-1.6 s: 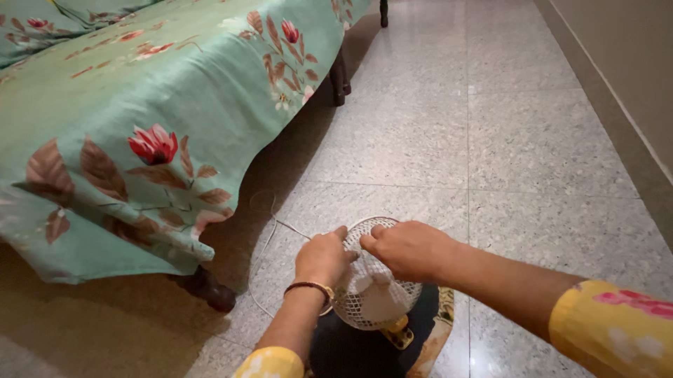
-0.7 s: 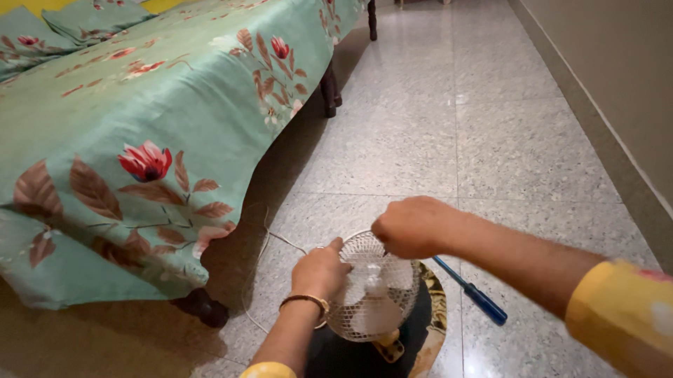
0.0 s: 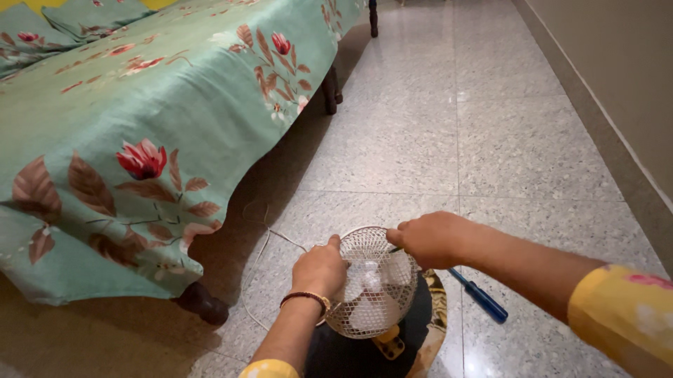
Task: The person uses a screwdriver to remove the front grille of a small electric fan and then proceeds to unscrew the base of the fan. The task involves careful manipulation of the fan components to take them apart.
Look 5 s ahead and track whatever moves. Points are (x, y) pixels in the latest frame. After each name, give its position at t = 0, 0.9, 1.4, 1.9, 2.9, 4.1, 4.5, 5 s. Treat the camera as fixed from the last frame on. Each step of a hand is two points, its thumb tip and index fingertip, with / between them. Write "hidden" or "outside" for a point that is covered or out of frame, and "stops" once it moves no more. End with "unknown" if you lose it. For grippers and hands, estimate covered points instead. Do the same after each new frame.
small white fan with yellow clip base: (370, 286) (379, 291) (380, 289) (379, 292) (377, 293) (377, 296) (398, 286) (418, 270)
small green screwdriver: (397, 249) (420, 227) (429, 226) (426, 232) (420, 237) (372, 250) (399, 235) (428, 224)
left hand: (345, 263)/(333, 240) (362, 274)/(349, 250) (365, 273)/(354, 246) (359, 278)/(347, 247) (358, 282)/(346, 249) (341, 258)/(350, 248) (378, 300)/(360, 248) (419, 288)/(383, 267)
right hand: (417, 249)/(399, 240) (445, 227)/(423, 229) (458, 226)/(446, 222) (456, 230)/(440, 226) (442, 235)/(435, 235) (383, 261)/(384, 243) (410, 246)/(400, 223) (440, 236)/(434, 219)

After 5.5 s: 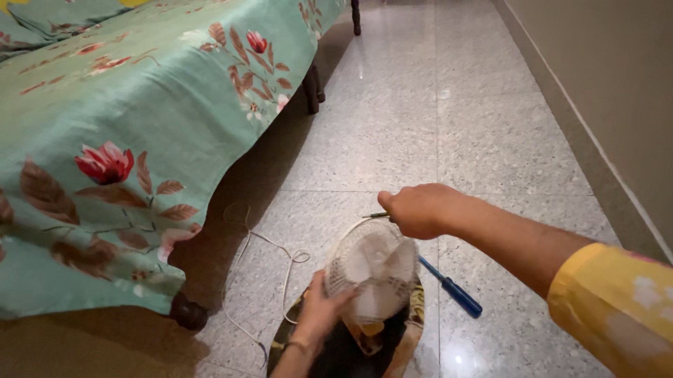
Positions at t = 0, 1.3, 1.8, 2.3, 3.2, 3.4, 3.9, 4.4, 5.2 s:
small white fan with yellow clip base: (371, 275) (340, 296) (340, 295) (341, 291) (342, 293) (344, 294) (341, 294) stops
small green screwdriver: (381, 215) (347, 254) (360, 249) (378, 235) (370, 246) (352, 248) (342, 255) (345, 259) hidden
left hand: (356, 286)/(341, 270) (314, 290)/(306, 249) (319, 303)/(304, 253) (319, 293)/(305, 253) (308, 274)/(321, 244) (307, 273)/(322, 245) (309, 269)/(322, 244) (310, 268)/(322, 244) (305, 272)/(312, 251)
right hand: (409, 216)/(391, 206) (350, 266)/(344, 239) (367, 259)/(355, 221) (396, 234)/(393, 233) (379, 233)/(374, 236) (361, 236)/(359, 238) (354, 247)/(347, 243) (349, 245)/(347, 238) (353, 258)/(345, 251)

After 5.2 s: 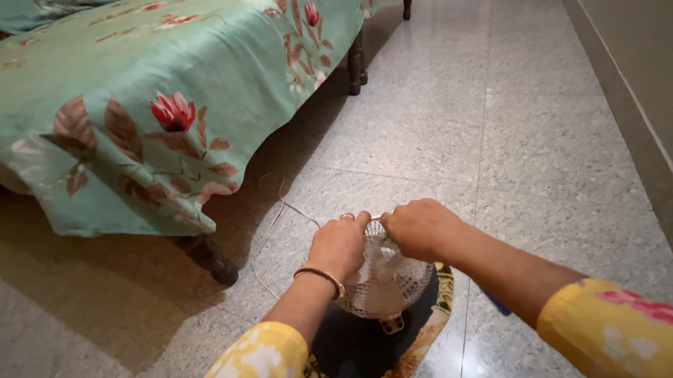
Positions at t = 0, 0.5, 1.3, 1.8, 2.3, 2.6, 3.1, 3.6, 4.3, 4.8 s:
small white fan with yellow clip base: (385, 273) (380, 270) (388, 292) (394, 291) (387, 294) (389, 289) (388, 289) (385, 280) (364, 268) (375, 265)
small green screwdriver: hidden hidden (441, 230) (410, 256) (404, 272) (405, 271) (401, 272) (420, 266) (413, 254) (403, 251)
left hand: (352, 242)/(361, 224) (352, 246)/(359, 221) (360, 276)/(384, 251) (367, 235)/(382, 238) (386, 254)/(379, 234) (390, 253)/(378, 222) (388, 254)/(383, 222) (378, 247)/(375, 218) (350, 244)/(338, 216) (367, 240)/(361, 210)
right hand: (403, 235)/(394, 228) (398, 237)/(402, 236) (446, 231)/(456, 240) (419, 257)/(415, 252) (423, 274)/(419, 275) (429, 276)/(425, 277) (421, 276)/(421, 276) (437, 273)/(432, 271) (418, 262)/(415, 256) (409, 258)/(411, 263)

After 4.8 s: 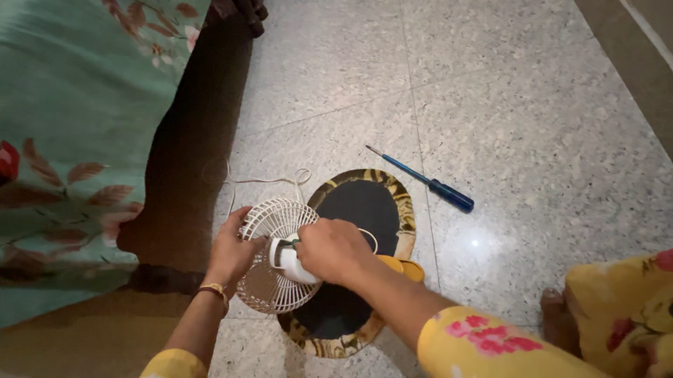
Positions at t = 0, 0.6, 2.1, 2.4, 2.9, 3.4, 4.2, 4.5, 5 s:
small white fan with yellow clip base: (286, 260) (293, 263) (295, 230) (293, 224) (281, 206) (280, 224) (280, 247) (317, 247) (315, 243)
small green screwdriver: (293, 243) (296, 244) (311, 219) (309, 208) (296, 190) (296, 214) (286, 216) (288, 218) (296, 214)
left hand: (265, 240)/(250, 209) (282, 243)/(257, 211) (273, 215)/(254, 189) (268, 208)/(247, 178) (260, 190)/(240, 161) (266, 213)/(244, 185) (254, 243)/(251, 241) (282, 247)/(285, 242) (285, 235)/(267, 231)
right hand: (300, 249)/(310, 250) (313, 256)/(317, 253) (322, 218)/(327, 222) (315, 214)/(323, 210) (313, 200)/(325, 198) (299, 219)/(308, 215) (280, 223)/(285, 217) (286, 225)/(284, 222) (294, 221)/(293, 218)

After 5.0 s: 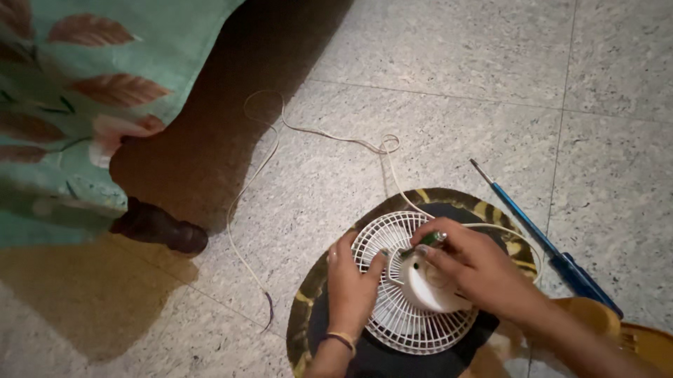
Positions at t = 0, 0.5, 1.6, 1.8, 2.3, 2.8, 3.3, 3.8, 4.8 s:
small white fan with yellow clip base: (424, 286) (411, 281) (426, 270) stops
small green screwdriver: (427, 242) (395, 247) outside outside (663, 278) (668, 281) (643, 272) outside outside
left hand: (382, 253)/(353, 232) (383, 249)/(359, 228) (563, 341)/(550, 262) (556, 323)/(545, 271) (555, 317)/(546, 269) (559, 319)/(548, 270) (557, 317)/(546, 273) (559, 324)/(546, 263) (557, 328)/(547, 268)
right hand: (423, 252)/(416, 242) (389, 258)/(390, 244) outside outside (656, 286)/(653, 269) (645, 284)/(654, 270) (629, 282)/(635, 269) (661, 272)/(664, 266) (672, 301)/(672, 294)

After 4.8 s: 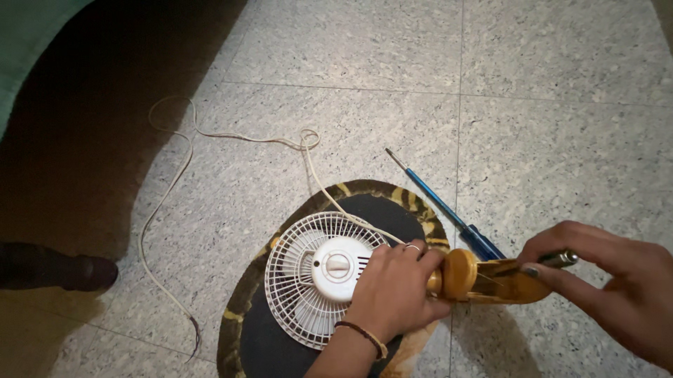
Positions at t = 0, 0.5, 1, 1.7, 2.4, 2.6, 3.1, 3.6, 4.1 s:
small green screwdriver: (545, 262) (508, 284) (514, 275) (530, 277) (515, 272) (493, 269) (534, 248) (532, 269) (502, 277)
right hand: (529, 273)/(529, 267) (495, 302)/(492, 288) (500, 291)/(492, 274) (515, 288)/(510, 275) (501, 288)/(498, 276) (482, 286)/(483, 270) (521, 261)/(512, 253) (515, 278)/(514, 273) (487, 297)/(488, 285)

